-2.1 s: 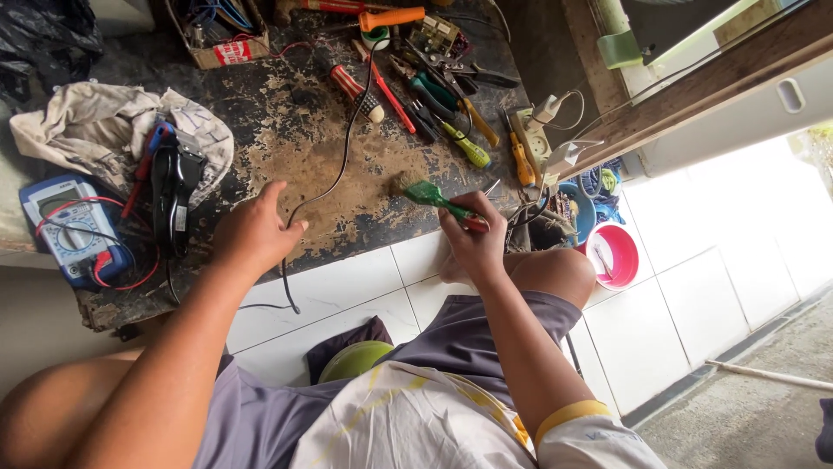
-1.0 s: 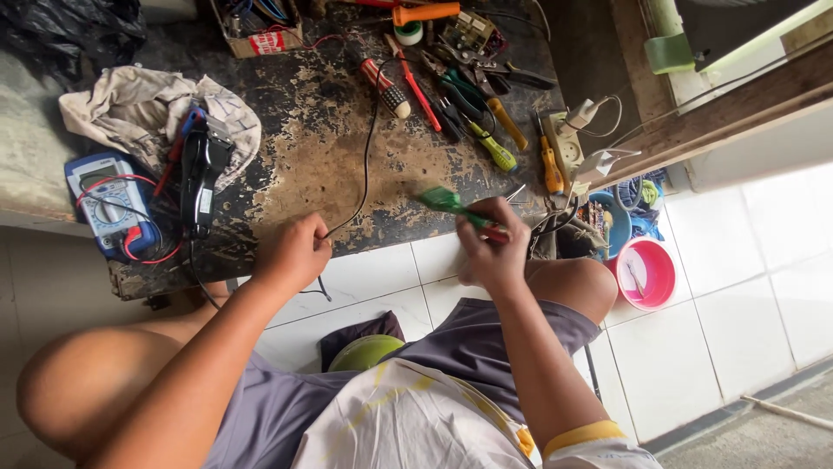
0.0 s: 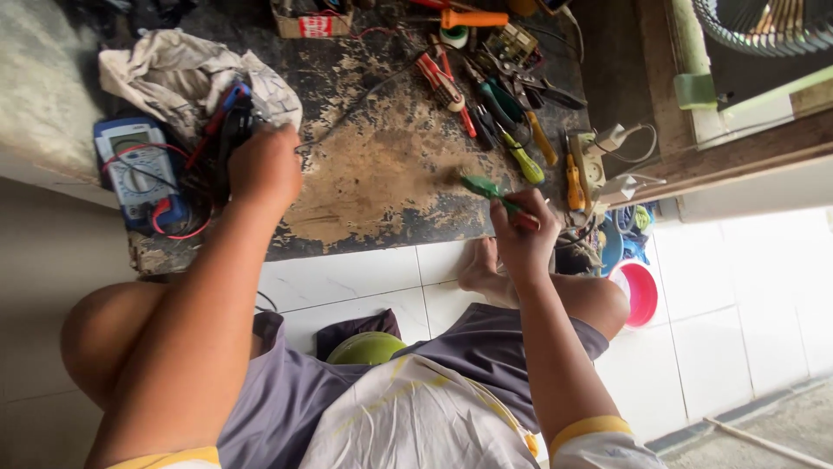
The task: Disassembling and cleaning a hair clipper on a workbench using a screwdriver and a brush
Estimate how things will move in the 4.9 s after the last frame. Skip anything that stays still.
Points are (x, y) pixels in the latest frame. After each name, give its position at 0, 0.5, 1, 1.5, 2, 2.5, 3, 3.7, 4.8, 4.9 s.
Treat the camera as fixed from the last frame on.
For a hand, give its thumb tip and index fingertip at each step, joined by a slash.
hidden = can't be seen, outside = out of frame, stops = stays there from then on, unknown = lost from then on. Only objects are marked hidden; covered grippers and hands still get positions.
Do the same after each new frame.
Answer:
green brush with red-tipped handle: (495, 195) (473, 215) (375, 225) (425, 199) (458, 210) (458, 202) (470, 177) (473, 186) (473, 171) (469, 169)
thin black power cord: (319, 138) (324, 176) (315, 162) (309, 180) (309, 183) (315, 192) (326, 190) (346, 186) (328, 185) (327, 181)
left hand: (296, 158)/(294, 149) (320, 198)/(308, 174) (292, 174)/(290, 174) (303, 192)/(293, 188) (308, 200)/(295, 191) (313, 212)/(294, 197) (311, 212)/(291, 197) (317, 206)/(288, 196) (319, 208)/(296, 198) (320, 209)/(299, 198)
right hand: (497, 203)/(507, 199) (482, 228)/(491, 222) (388, 244)/(388, 229) (437, 213)/(439, 205) (472, 223)/(476, 213) (462, 216)/(471, 205) (472, 190)/(484, 182) (474, 201)/(486, 192) (476, 184)/(489, 173) (474, 185)/(487, 174)

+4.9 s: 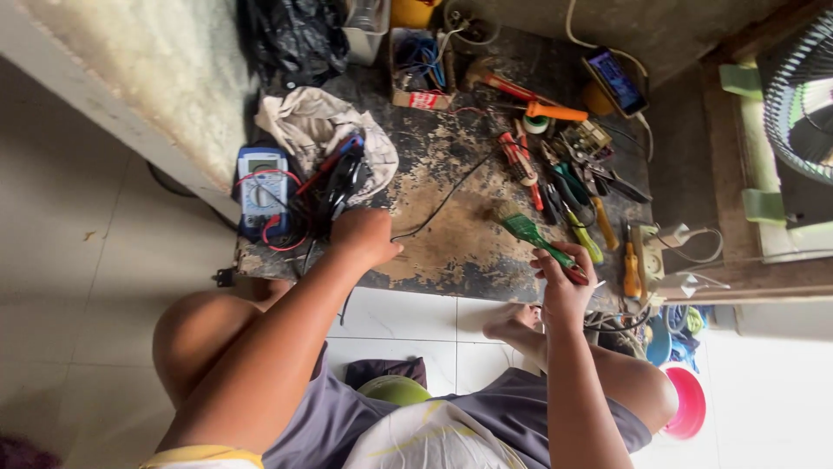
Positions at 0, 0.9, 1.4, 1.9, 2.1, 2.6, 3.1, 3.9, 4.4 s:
green brush with red-tipped handle: (536, 237) (568, 280) (536, 299) (530, 243) (461, 235) (465, 235) (463, 234) (593, 265) (590, 282)
thin black power cord: (424, 224) (433, 222) (449, 224) (462, 227) (490, 209) stops
left hand: (398, 247)/(380, 234) (402, 243)/(384, 231) (401, 242)/(381, 231) (410, 241)/(395, 213) (439, 249)/(471, 211) (455, 256)/(468, 231) (456, 254)/(457, 234) (443, 260)/(446, 242) (433, 275)/(438, 260)
right hand: (538, 252)/(552, 245) (575, 297)/(580, 281) (547, 314)/(548, 298) (530, 258)/(540, 246) (450, 252)/(444, 237) (586, 289)/(585, 280) (510, 241)/(517, 218) (590, 260)/(589, 259) (586, 271)/(588, 276)

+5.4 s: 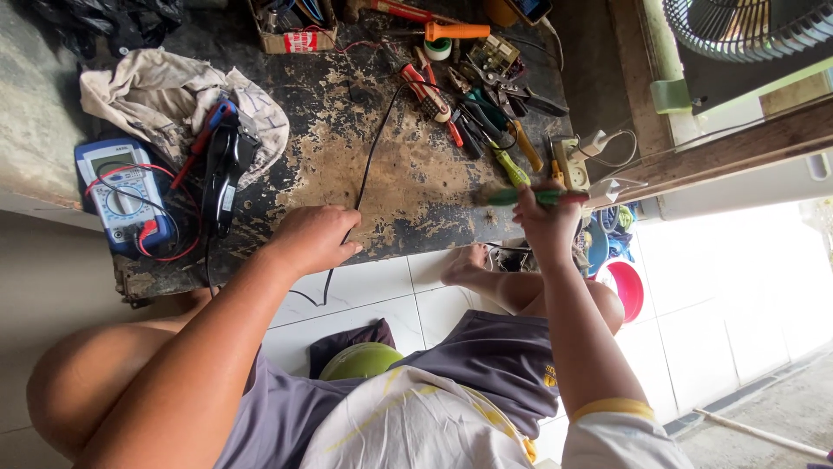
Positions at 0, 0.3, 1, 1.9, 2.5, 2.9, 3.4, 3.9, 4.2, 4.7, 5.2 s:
green brush with red-tipped handle: (527, 197) (535, 212) (536, 205) (540, 185) (517, 175) (513, 173) (514, 180) (522, 175) (520, 177) (511, 180) (513, 178)
left hand: (355, 246)/(354, 231) (356, 245)/(354, 228) (356, 244)/(353, 228) (351, 245)/(348, 220) outside (161, 454)/(147, 450) (265, 464)/(258, 457) (262, 456)/(258, 456) (258, 461)/(257, 457) (256, 463)/(257, 459) (259, 456)/(259, 453)
right hand: (520, 186)/(524, 190) (531, 202)/(534, 207) (532, 192)/(539, 197) (527, 172)/(542, 176) (507, 168)/(520, 167) (505, 166)/(516, 175) (500, 174)/(513, 179) (510, 171)/(517, 170) (507, 171)/(513, 175) (494, 171)/(498, 177) (496, 168)/(503, 175)

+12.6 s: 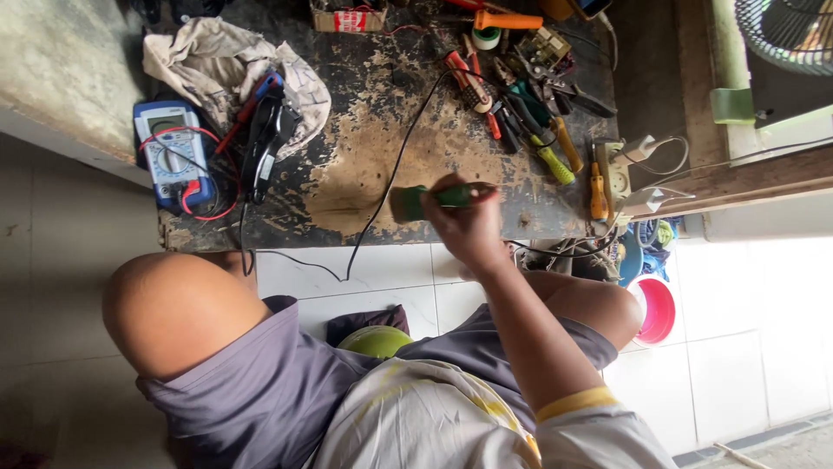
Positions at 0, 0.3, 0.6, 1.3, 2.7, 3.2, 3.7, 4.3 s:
green brush with red-tipped handle: (440, 199) (494, 197) (522, 215) (456, 218) (501, 194) (451, 159) (382, 125) (384, 85)
thin black power cord: (388, 189) (388, 189) (381, 207) (326, 143) (328, 116) (326, 110) (315, 84) (318, 67)
left hand: (154, 459)/(166, 458) (118, 363)/(117, 354) (381, 283)/(364, 259) (293, 197)/(307, 185) (297, 164)/(304, 148) (298, 161)/(300, 141) (300, 152)/(293, 108) (322, 148)/(306, 88)
right hand: (420, 201)/(425, 198) (485, 192)/(492, 193) (498, 206)/(510, 208) (453, 228)/(450, 216) (495, 190)/(499, 186) (444, 161)/(453, 159) (382, 129)/(385, 122) (372, 89)/(382, 81)

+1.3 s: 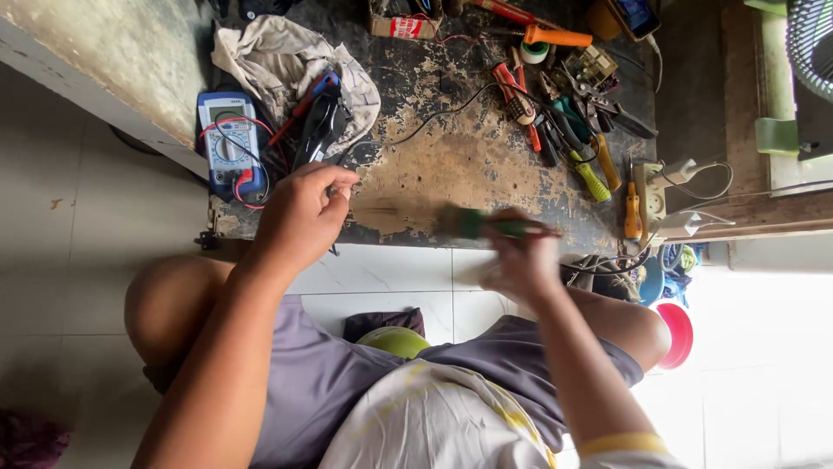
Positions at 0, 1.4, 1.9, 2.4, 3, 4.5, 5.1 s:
green brush with red-tipped handle: (492, 225) (539, 205) (492, 168) (427, 131) (431, 92) (569, 215) (557, 235)
thin black power cord: (377, 145) (382, 119) (380, 113) (374, 88) (378, 72) (398, 148) (407, 157)
left hand: (343, 195)/(356, 183) (350, 163)/(358, 148) (350, 160)/(354, 141) (355, 152)/(354, 109) (375, 149)/(368, 91) (377, 192)/(364, 161) (385, 200)/(373, 174)
right hand: (488, 235)/(486, 223) (533, 201)/(537, 198) (484, 169)/(493, 168) (426, 135)/(430, 129) (418, 95)/(430, 88) (562, 213)/(568, 205) (547, 235)/(548, 227)

